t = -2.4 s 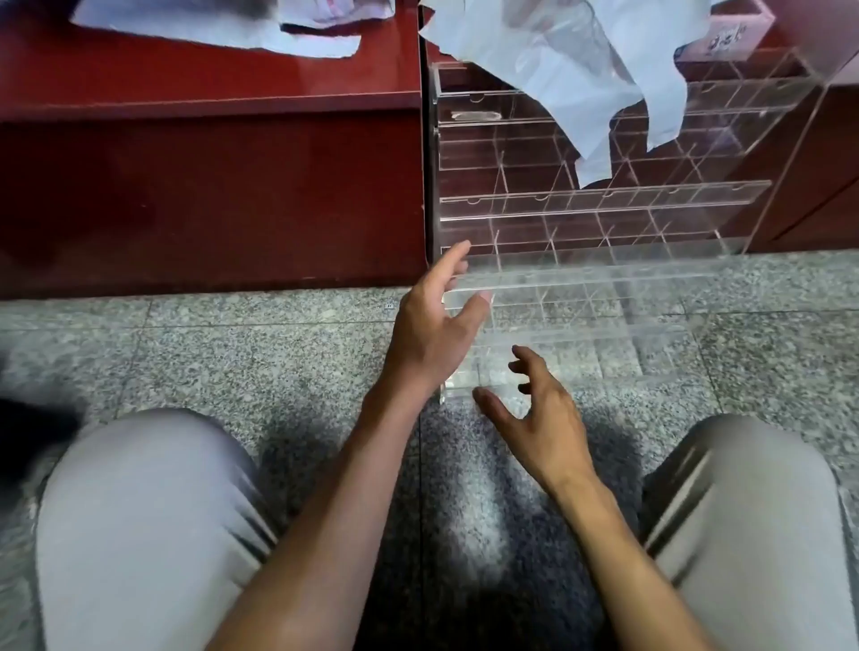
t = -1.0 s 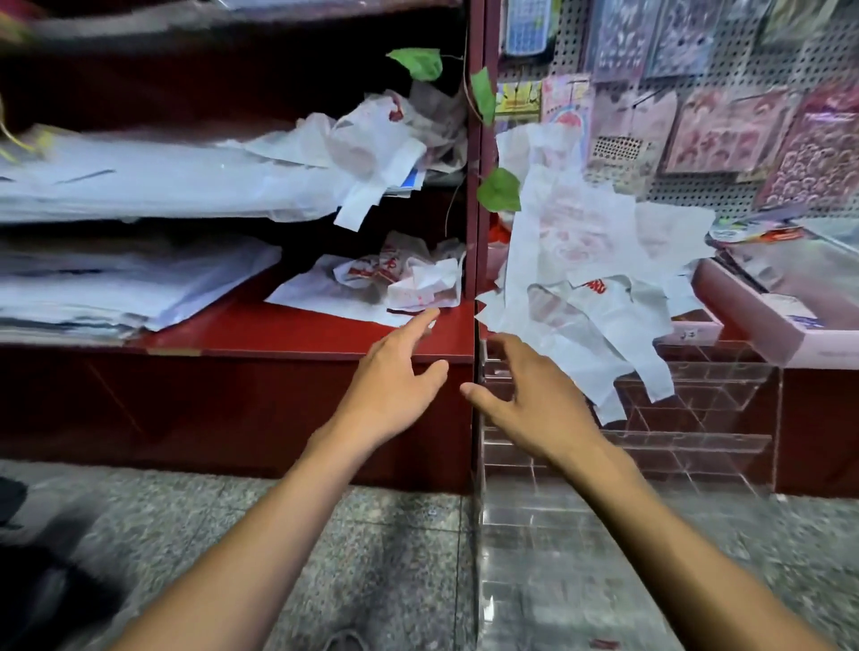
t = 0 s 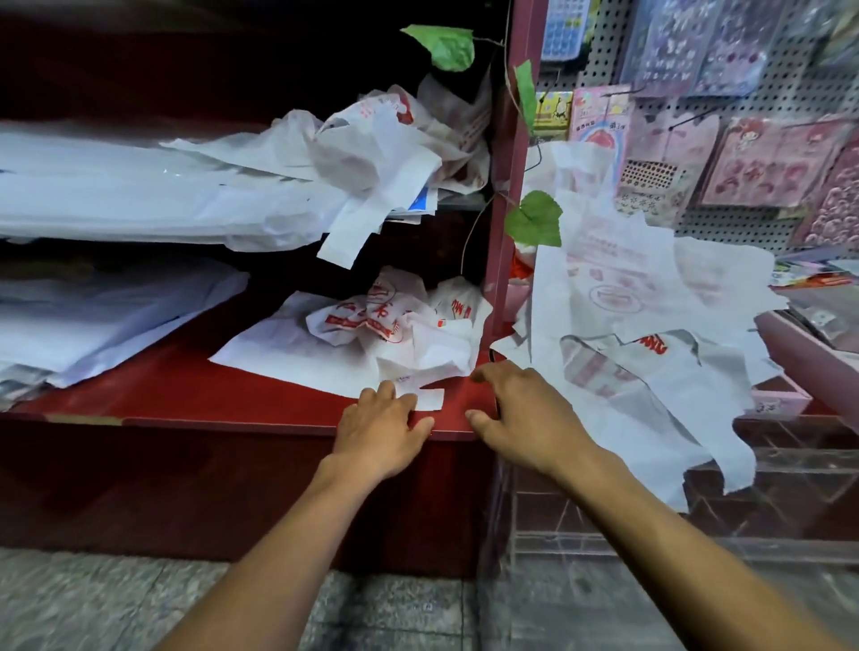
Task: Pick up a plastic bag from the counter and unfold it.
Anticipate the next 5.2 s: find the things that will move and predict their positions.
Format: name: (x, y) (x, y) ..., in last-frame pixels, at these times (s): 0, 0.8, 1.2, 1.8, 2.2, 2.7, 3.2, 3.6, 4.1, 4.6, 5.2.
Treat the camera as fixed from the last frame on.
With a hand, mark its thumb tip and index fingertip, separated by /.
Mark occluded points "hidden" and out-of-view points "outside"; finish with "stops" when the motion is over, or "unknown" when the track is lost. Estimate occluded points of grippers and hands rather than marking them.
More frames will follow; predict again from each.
large white plastic bags with red print: (644, 362) (631, 360) (662, 315) (669, 301) (713, 329) stops
crumpled white plastic bag: (427, 333) (427, 333) (427, 333) (427, 333) (427, 333) (427, 333) (405, 332) (419, 337) (617, 241) (763, 321) (778, 296)
left hand: (431, 414)/(413, 402) (615, 428)/(601, 387) (623, 408)/(614, 346) (615, 393)/(604, 348) (587, 403)/(582, 370) (403, 414)/(384, 366) (380, 428)/(389, 397) (380, 424)/(387, 398) (411, 394)/(412, 372) (460, 396)/(459, 376) (491, 398)/(494, 383)
right hand: (468, 410)/(472, 370) (624, 396)/(642, 358) (700, 305)/(706, 305) (717, 311)/(721, 299) (710, 314)/(705, 270) (449, 392)/(425, 323) (390, 368)/(406, 329) (437, 356)/(436, 354) (743, 245)/(739, 252) (756, 316)/(809, 245) (828, 296)/(812, 274)

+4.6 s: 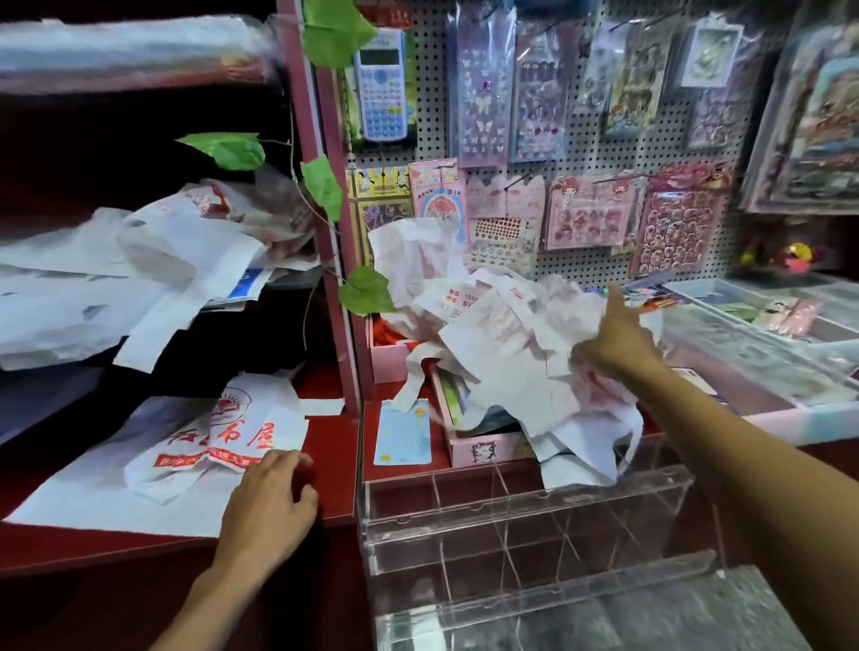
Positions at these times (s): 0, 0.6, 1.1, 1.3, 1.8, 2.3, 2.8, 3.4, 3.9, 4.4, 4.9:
white plastic bag with red logo: (114, 483) (114, 483) (114, 483) (114, 483) (114, 483) (114, 483) (114, 483) (114, 483) (114, 483) (230, 457) (209, 469)
crumpled white plastic bag: (591, 356) (592, 334) (648, 317) (628, 320) (628, 320) (628, 320) (628, 320) (628, 320) (628, 320) (628, 320) hidden
small white plastic bag with red lettering: (221, 436) (221, 436) (221, 436) (221, 436) (221, 436) (229, 440) (298, 385) (587, 239) (526, 327) stops
left hand: (308, 480)/(309, 458) (342, 477)/(346, 459) (356, 473)/(362, 459) (354, 473)/(361, 459) (242, 521)/(248, 490) (225, 567)/(246, 502) (260, 534)/(276, 474) (313, 521)/(321, 452) (310, 524)/(324, 459) (201, 547)/(218, 481) (85, 572)/(109, 539)
right hand: (575, 355)/(604, 289) (617, 334)/(603, 316) (633, 352)/(644, 329) (628, 354)/(636, 327) (426, 423)/(424, 395) (234, 477)/(223, 407) (327, 395)/(326, 385) (556, 298)/(567, 246) (521, 345)/(511, 321) (267, 546)/(263, 492) (231, 537)/(244, 481)

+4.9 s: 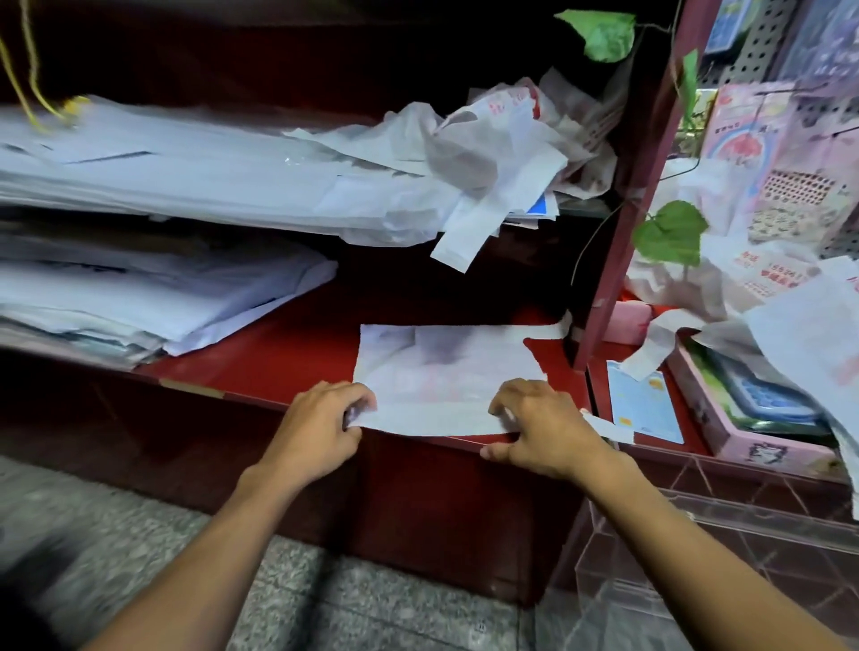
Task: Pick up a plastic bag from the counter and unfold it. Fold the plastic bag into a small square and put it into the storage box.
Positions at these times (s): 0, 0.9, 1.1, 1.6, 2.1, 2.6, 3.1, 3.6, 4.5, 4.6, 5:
white plastic bag with red logo: (443, 376) (428, 391) (416, 395) (500, 388) (509, 384) (489, 408) (479, 410) (471, 396) (468, 397) (471, 398) (475, 399)
left hand: (360, 431)/(379, 411) (388, 400)/(381, 413) (391, 394)/(385, 385) (458, 476)/(471, 479) (390, 401)/(410, 374) (392, 455)/(397, 454) (385, 438)/(410, 417) (388, 420)/(403, 416) (381, 422)/(392, 413) (373, 440)/(395, 416) (394, 439)/(413, 424)
right hand: (477, 446)/(485, 398) (447, 465)/(432, 460) (463, 429)/(442, 418) (556, 342)/(526, 372) (585, 382)/(574, 356) (585, 419)/(581, 390) (577, 403)/(547, 367) (548, 441)/(562, 453) (527, 435)/(534, 395) (522, 466)/(517, 415) (547, 446)/(532, 427)

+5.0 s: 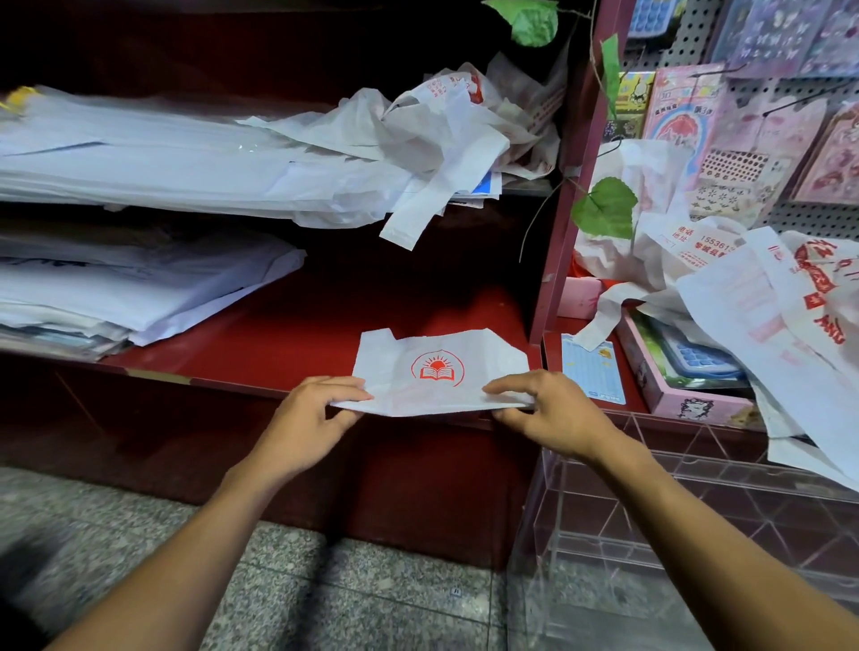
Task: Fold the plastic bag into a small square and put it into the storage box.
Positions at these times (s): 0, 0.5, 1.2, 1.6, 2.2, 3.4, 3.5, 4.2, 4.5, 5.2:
white plastic bag with red logo: (436, 375) (429, 369) (420, 383) (433, 390) (403, 359) (450, 383) (451, 382) (445, 359) (470, 342) (436, 371)
left hand: (356, 414)/(373, 398) (347, 369)/(348, 365) (335, 386)/(328, 366) (358, 434)/(369, 386) (393, 333)/(380, 304) (424, 402)/(430, 403) (410, 405)/(414, 407) (365, 364)/(337, 342) (382, 361)/(371, 371) (352, 339)/(353, 337)
right hand: (499, 412)/(485, 396) (503, 370)/(503, 369) (509, 366)/(520, 359) (462, 425)/(458, 383) (439, 359)/(445, 381) (496, 331)/(486, 339) (502, 331)/(494, 335) (513, 340)/(502, 327) (517, 336)/(504, 308) (525, 358)/(521, 343)

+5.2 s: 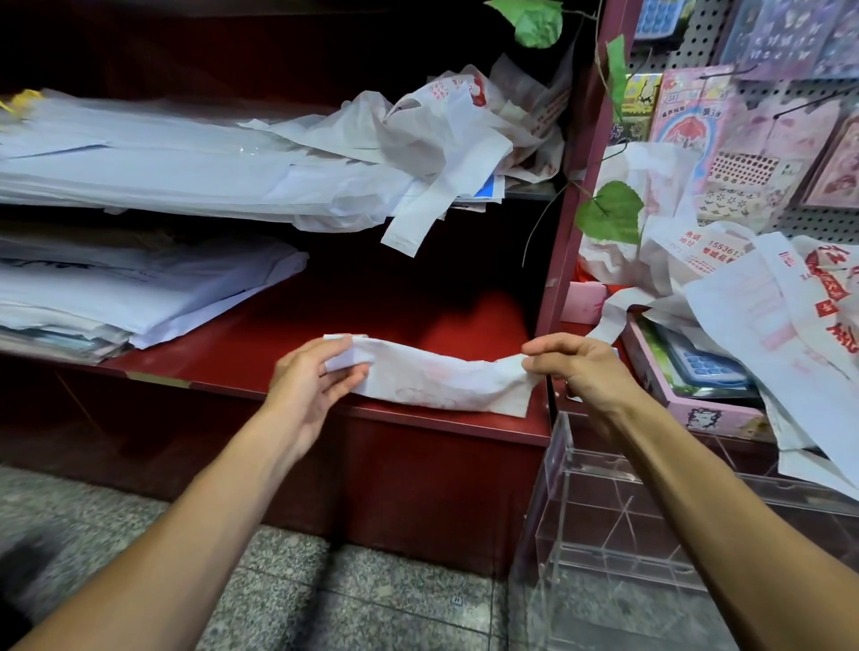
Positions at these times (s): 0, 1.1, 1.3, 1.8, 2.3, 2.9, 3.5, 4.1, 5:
white plastic bag with red logo: (436, 377) (422, 389) (444, 384) (426, 384) (420, 385) (420, 392) (437, 373) stops
left hand: (351, 344)/(353, 342) (335, 393)/(328, 360) (442, 392)/(444, 355) (472, 404)/(484, 381) (472, 401)/(472, 380) (469, 387)/(462, 381) (411, 390)/(439, 378) (407, 409)/(421, 393) (418, 403)/(424, 397)
right hand: (527, 365)/(524, 349) (505, 375)/(505, 352) (492, 400)/(496, 364) (510, 375)/(509, 340) (507, 382)/(506, 355) (484, 386)/(487, 391) (470, 436)/(443, 387) (463, 408)/(451, 400) (452, 424)/(453, 385)

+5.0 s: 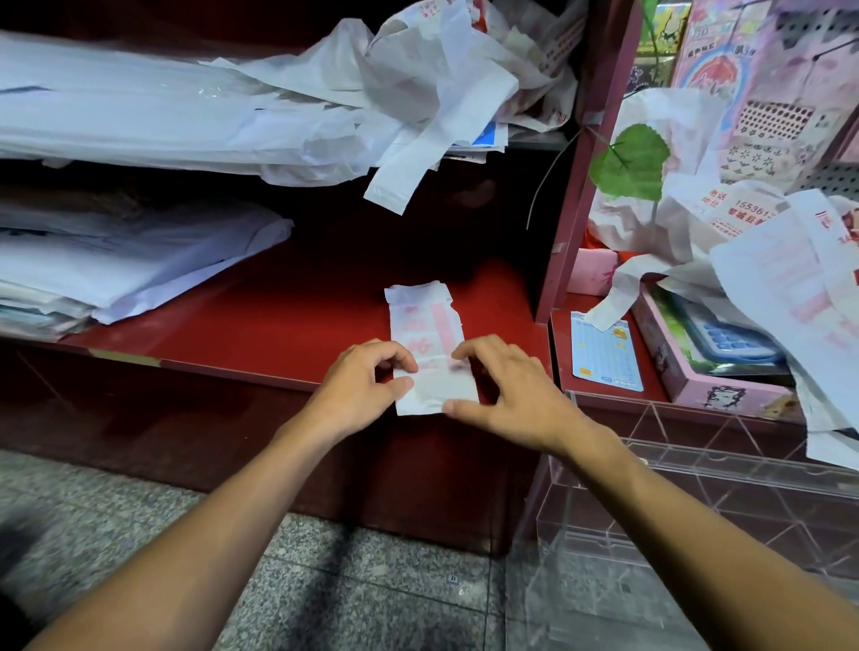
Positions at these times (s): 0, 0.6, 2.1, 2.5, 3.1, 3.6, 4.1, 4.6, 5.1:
white plastic bag with red logo: (429, 352) (444, 344) (445, 356) (444, 368) (450, 383) (447, 365) (446, 388) (474, 368) (603, 344)
left hand: (410, 381)/(417, 375) (412, 378)/(409, 382) (410, 364)/(414, 339) (421, 392)/(439, 354) (423, 415)/(432, 377) (416, 349)/(409, 333) (435, 409)/(444, 369) (463, 363)/(475, 367) (581, 390)/(588, 369)
right hand: (447, 405)/(449, 361) (470, 359)/(476, 383) (479, 367)/(480, 349) (472, 379)/(460, 363) (469, 405)/(462, 382) (477, 363)/(485, 352) (463, 414)/(454, 369) (497, 347)/(492, 346) (620, 345)/(615, 324)

